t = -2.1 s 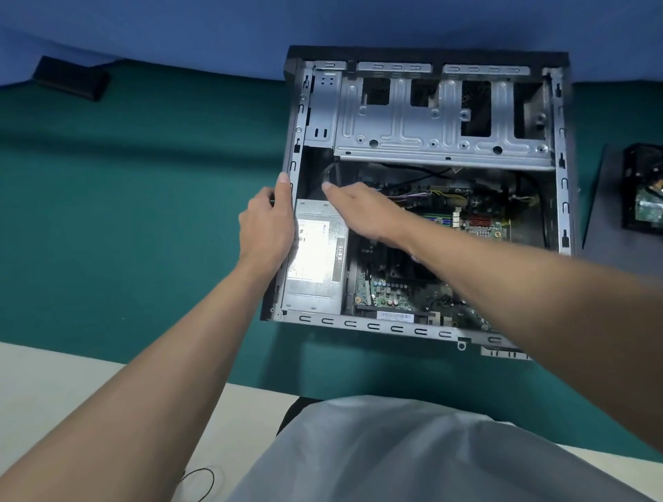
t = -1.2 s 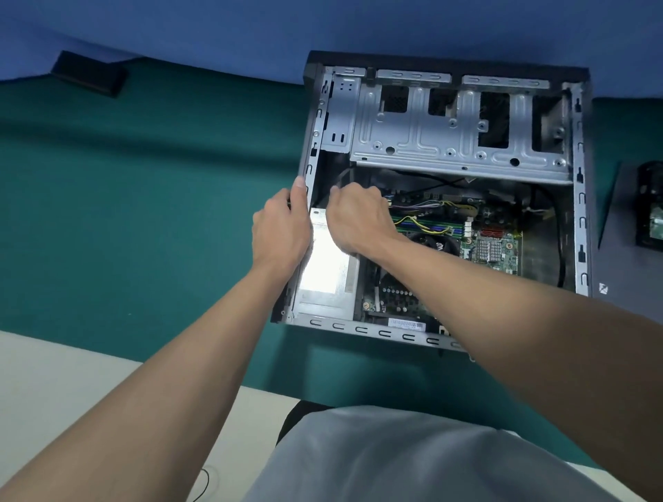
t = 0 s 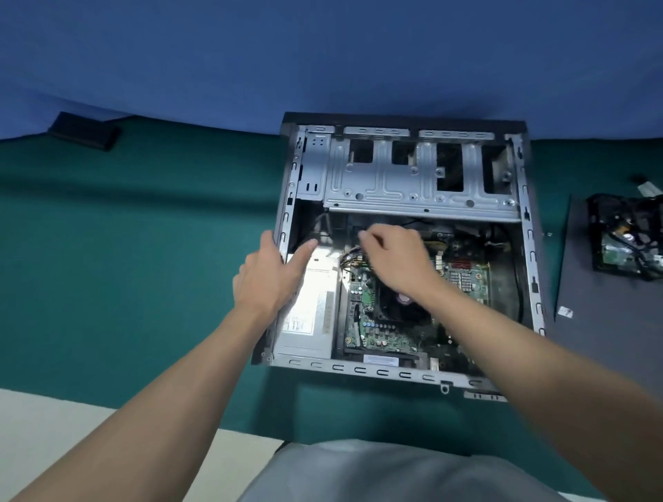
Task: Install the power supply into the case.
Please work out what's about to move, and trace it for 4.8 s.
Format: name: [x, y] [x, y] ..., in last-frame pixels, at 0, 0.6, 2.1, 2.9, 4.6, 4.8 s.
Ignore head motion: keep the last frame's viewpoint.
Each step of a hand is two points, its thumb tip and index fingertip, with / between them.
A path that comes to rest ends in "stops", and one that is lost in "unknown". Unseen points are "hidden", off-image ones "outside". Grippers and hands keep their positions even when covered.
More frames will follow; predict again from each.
left hand: [313, 238]/[275, 246] [367, 232]/[344, 191] [350, 235]/[346, 193] [351, 238]/[347, 195] [417, 224]/[426, 219] [410, 231]/[413, 235]
right hand: [360, 231]/[365, 258] [448, 254]/[439, 248] [441, 234]/[427, 215] [435, 233]/[430, 237] [471, 254]/[487, 261] [471, 254]/[486, 260]

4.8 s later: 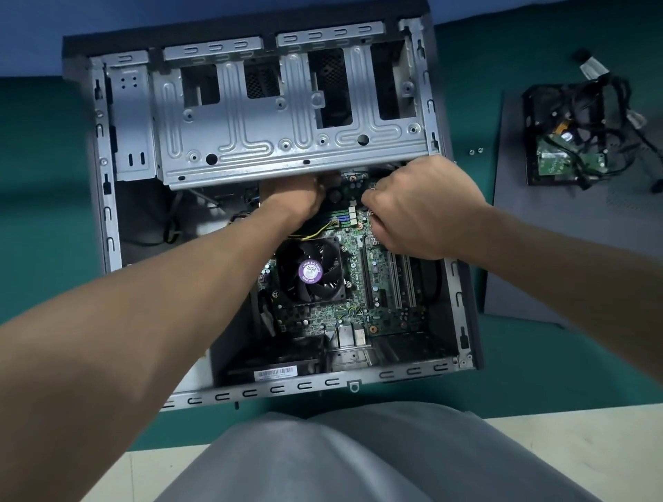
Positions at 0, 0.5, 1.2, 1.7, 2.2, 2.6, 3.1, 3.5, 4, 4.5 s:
multicolored power cable bundle: hidden [243, 222] [236, 219] [239, 220] [243, 220] [246, 221] [278, 207] stops
yellow and black power cable: [317, 232] [317, 232] [317, 232] [317, 232] [317, 232] [316, 227] [314, 221] [277, 251] [250, 267] [265, 256]
left hand: [313, 182]/[317, 187] [314, 189]/[318, 192] [309, 185]/[304, 191] [314, 178]/[310, 173] [340, 146]/[373, 157] [339, 203]/[327, 207] [287, 232]/[295, 225] [249, 253]/[261, 232] [196, 271]/[187, 246] [243, 320]/[251, 315]
right hand: [374, 208]/[394, 211] [379, 205]/[398, 211] [374, 206]/[392, 215] [378, 202]/[399, 212] [370, 203]/[391, 211] [374, 206]/[398, 207] [374, 209]/[390, 208] [286, 284]/[293, 276] [273, 322]/[266, 322] [268, 316]/[253, 304]

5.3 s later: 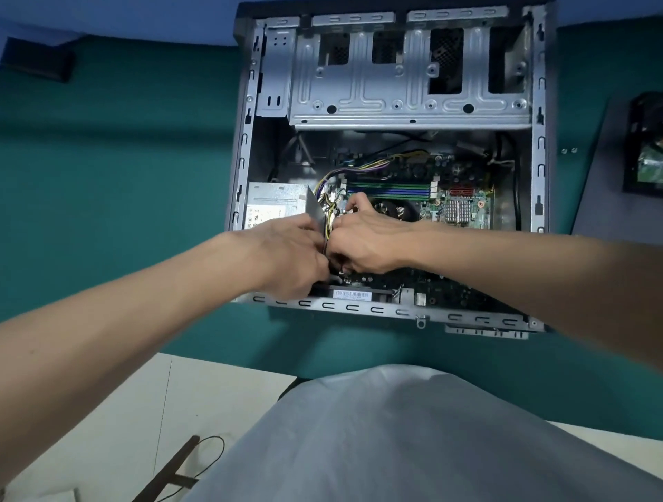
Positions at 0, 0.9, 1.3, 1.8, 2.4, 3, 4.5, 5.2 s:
silver power supply: [276, 212] [276, 212] [276, 212] [276, 212] [276, 212] [276, 212] [276, 212] [270, 245]
left hand: [316, 276]/[319, 284] [328, 242]/[322, 248] [323, 252]/[324, 238] [319, 260]/[320, 264] [317, 261]/[315, 269] [313, 262]/[311, 271] [285, 187]/[259, 153] [248, 178]/[237, 178]
right hand: [355, 252]/[356, 260] [352, 255]/[357, 264] [358, 261]/[370, 268] [346, 246]/[363, 262] [344, 243]/[358, 265] [347, 240]/[356, 259] [333, 252]/[347, 265] [274, 163]/[289, 184]

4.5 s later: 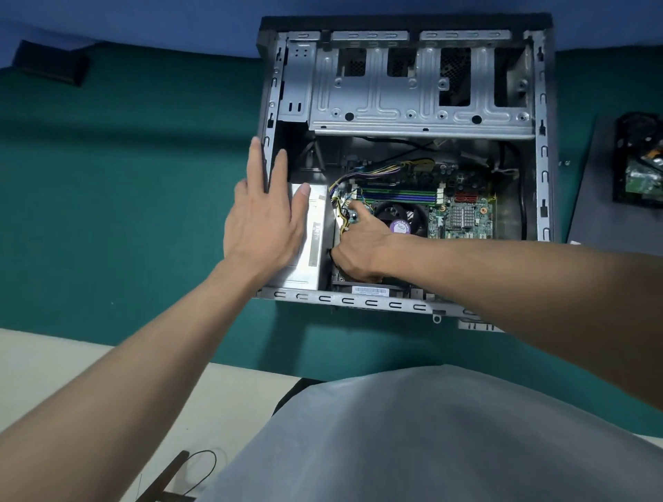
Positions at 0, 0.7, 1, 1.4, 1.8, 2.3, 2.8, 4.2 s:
yellow and black power cable: [341, 217] [345, 229] [347, 234] [350, 241] stops
left hand: [306, 185]/[280, 153] [269, 175]/[256, 177] [268, 174]/[257, 177] [269, 174]/[256, 173] [270, 175]/[261, 178] [268, 169]/[260, 179] [272, 181]/[246, 166] [545, 180]/[548, 122]
right hand: [345, 251]/[360, 262] [296, 161]/[306, 183] [307, 152]/[305, 184] [298, 183]/[294, 204] [288, 186]/[289, 202] [292, 149]/[299, 195] [295, 160]/[311, 205] [551, 182]/[540, 181]

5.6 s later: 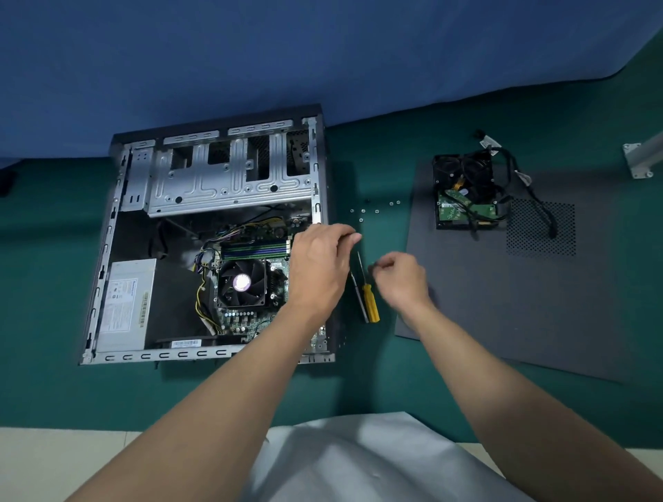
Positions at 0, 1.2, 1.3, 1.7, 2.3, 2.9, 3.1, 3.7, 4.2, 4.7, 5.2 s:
yellow-handled screwdriver: [367, 287] [220, 332] [178, 356] [95, 387] [95, 388] [88, 386] [73, 393] [104, 375] [103, 372] [66, 406] [102, 382]
small silver screw: hidden [209, 324] [170, 346] hidden hidden hidden hidden hidden hidden hidden hidden
left hand: [353, 234]/[349, 233] [210, 325]/[204, 327] [171, 344]/[162, 349] [93, 380]/[92, 382] [92, 374]/[105, 371] [100, 374]/[102, 372] [100, 372]/[100, 372] [99, 371]/[106, 372] [99, 369]/[104, 369] [93, 362]/[101, 369] [95, 362]/[107, 366]
right hand: [378, 268]/[373, 266] [214, 325]/[213, 330] [176, 345]/[174, 347] [102, 376]/[113, 360] [99, 379]/[102, 370] [110, 376]/[105, 371] [93, 382]/[100, 376] [104, 362]/[118, 356] [105, 361]/[115, 357] [91, 391]/[100, 390] [104, 365]/[110, 364]

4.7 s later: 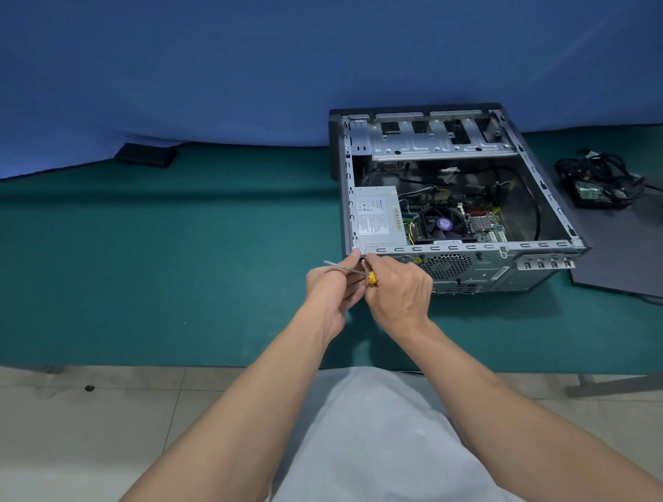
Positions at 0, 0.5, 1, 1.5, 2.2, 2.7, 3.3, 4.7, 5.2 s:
yellow-handled screwdriver: [364, 275] [376, 268] [383, 274] [382, 296] [382, 292] [378, 288] [375, 304] stops
left hand: [363, 253]/[366, 261] [362, 255]/[367, 262] [361, 253]/[366, 266] [362, 255]/[365, 264] [363, 255]/[366, 264] [362, 255]/[367, 266] [369, 268]/[373, 271] stops
right hand: [378, 269]/[374, 276] [364, 260]/[364, 264] [367, 269]/[375, 276] [378, 295]/[370, 313] [379, 291]/[374, 310] [375, 288]/[365, 306] [371, 296]/[360, 302] [369, 296]/[353, 309] [368, 291]/[353, 304]

